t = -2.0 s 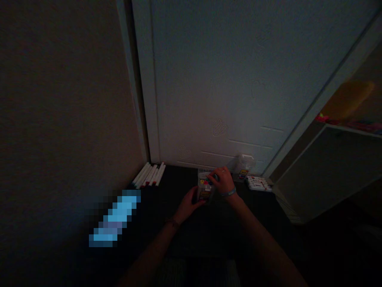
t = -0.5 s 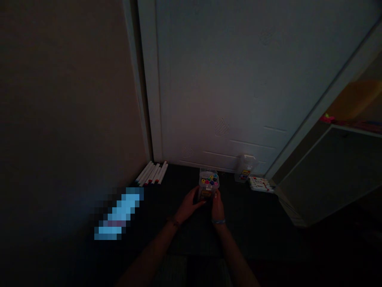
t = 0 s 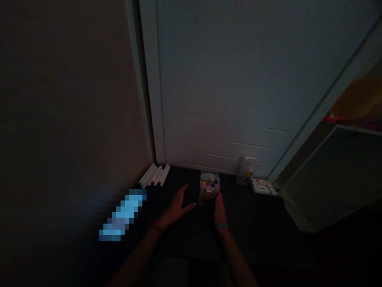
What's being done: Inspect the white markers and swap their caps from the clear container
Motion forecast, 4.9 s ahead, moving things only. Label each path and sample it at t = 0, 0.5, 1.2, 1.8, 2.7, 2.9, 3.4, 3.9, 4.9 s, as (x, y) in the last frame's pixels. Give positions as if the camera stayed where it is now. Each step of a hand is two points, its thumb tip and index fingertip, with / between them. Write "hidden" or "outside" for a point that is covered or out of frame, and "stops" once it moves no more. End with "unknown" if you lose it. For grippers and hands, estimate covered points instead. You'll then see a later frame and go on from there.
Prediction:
left hand: (194, 205)/(190, 187) (210, 200)/(205, 183) (209, 200)/(206, 186) (210, 200)/(207, 187) (209, 200)/(207, 187) (209, 200)/(207, 187) (209, 200)/(206, 187) (209, 200)/(207, 187) (202, 192)/(204, 190)

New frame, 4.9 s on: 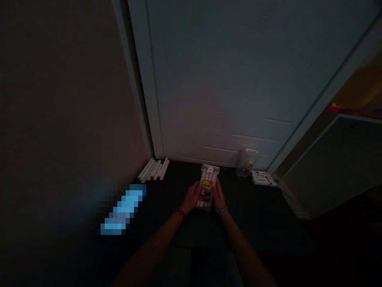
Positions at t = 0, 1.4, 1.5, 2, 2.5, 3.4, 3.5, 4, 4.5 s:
left hand: (201, 185)/(204, 183) (205, 189)/(204, 177) (206, 190)/(202, 177) (207, 192)/(207, 181) (206, 189)/(203, 175) (202, 185)/(201, 173) (202, 185)/(201, 174) (201, 185)/(201, 174) (203, 187)/(205, 179)

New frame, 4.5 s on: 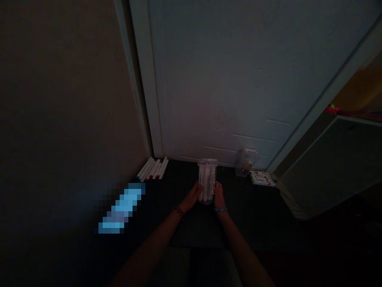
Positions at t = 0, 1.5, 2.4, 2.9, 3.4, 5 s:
clear plastic case full of markers: (207, 181) (212, 182) (212, 184) (211, 186) (220, 185) (253, 159)
empty clear plastic case: (246, 163) (246, 163) (246, 163) (246, 163) (246, 163) (207, 179)
left hand: (203, 186)/(204, 178) (204, 196)/(204, 180) (209, 202)/(203, 183) (212, 205)/(209, 188) unknown
right hand: (217, 186)/(211, 181) (207, 200)/(213, 185) (206, 198)/(212, 183) (212, 199)/(215, 178) (207, 195)/(229, 185) (245, 160)/(260, 158)

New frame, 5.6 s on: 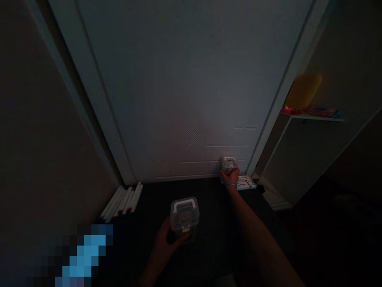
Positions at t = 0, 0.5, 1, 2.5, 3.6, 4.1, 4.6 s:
empty clear plastic case: (185, 219) (186, 219) (187, 221) (186, 226) (188, 195) stops
left hand: (184, 234)/(178, 219) (187, 238)/(182, 226) (188, 241)/(183, 224) (186, 246)/(183, 226) (183, 240)/(173, 218) (180, 238)/(175, 221) (146, 207)/(141, 203)
right hand: (222, 171)/(234, 166) (223, 171)/(236, 166) (216, 190)/(221, 179) (201, 203)/(187, 209) (181, 204)/(198, 186) (181, 207)/(199, 189) (201, 207)/(208, 196)

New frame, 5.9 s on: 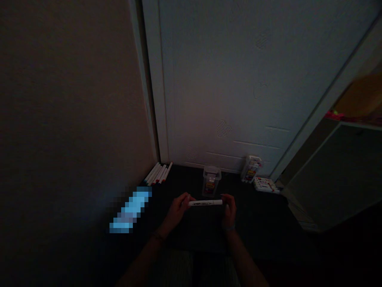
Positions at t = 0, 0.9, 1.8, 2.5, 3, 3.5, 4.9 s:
right hand: (226, 204)/(223, 197) (219, 202)/(216, 203) (220, 201)/(215, 203) (220, 202)/(217, 199) (221, 201)/(219, 200) (222, 201)/(219, 206) (221, 201)/(219, 199)

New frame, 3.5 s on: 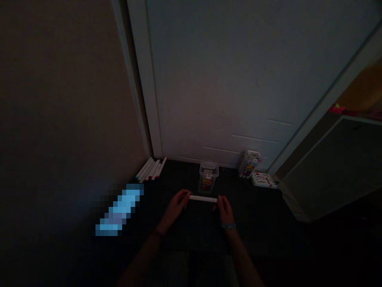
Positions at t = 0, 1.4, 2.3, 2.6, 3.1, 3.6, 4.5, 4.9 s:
white marker: (203, 199) (203, 197) (202, 198) (203, 198) (202, 202) (202, 200) (196, 201) (209, 209)
left hand: (190, 194)/(192, 197) (190, 195)/(192, 195) (192, 198)/(193, 197) (191, 196)/(192, 199) (191, 195)/(192, 201) (190, 194)/(193, 198) (187, 192)/(187, 185) (212, 210)/(215, 205)
right hand: (220, 198)/(216, 203) (218, 199)/(216, 196) (219, 199)/(217, 203) (217, 200)/(214, 198) (215, 200)/(214, 204) (215, 200)/(215, 205) (205, 209)/(202, 204) (204, 211)/(203, 206)

